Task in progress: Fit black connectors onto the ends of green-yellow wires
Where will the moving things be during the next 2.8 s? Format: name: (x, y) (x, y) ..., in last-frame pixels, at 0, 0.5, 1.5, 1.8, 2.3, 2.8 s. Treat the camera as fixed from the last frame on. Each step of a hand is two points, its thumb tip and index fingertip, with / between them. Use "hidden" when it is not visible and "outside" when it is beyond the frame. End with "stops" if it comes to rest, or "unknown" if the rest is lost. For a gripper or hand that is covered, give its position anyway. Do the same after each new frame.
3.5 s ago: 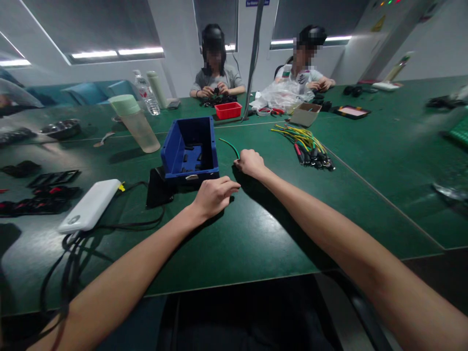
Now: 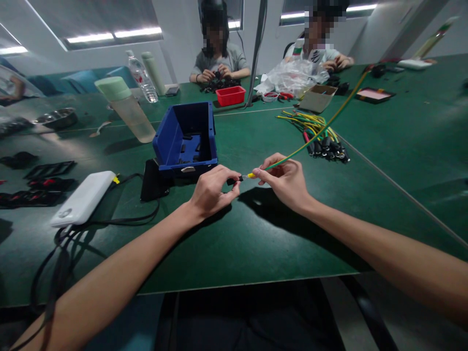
green-yellow wire with ring terminal: (321, 132) (320, 132) (320, 130) (320, 130) (318, 133) (305, 141)
black connector sleeve: (236, 179) (236, 179) (241, 179) (243, 176) stops
left hand: (237, 183)/(240, 182) (237, 183)/(240, 184) (247, 183)/(241, 178) (243, 183)/(244, 173) (246, 186)/(246, 174) (248, 185)/(247, 174)

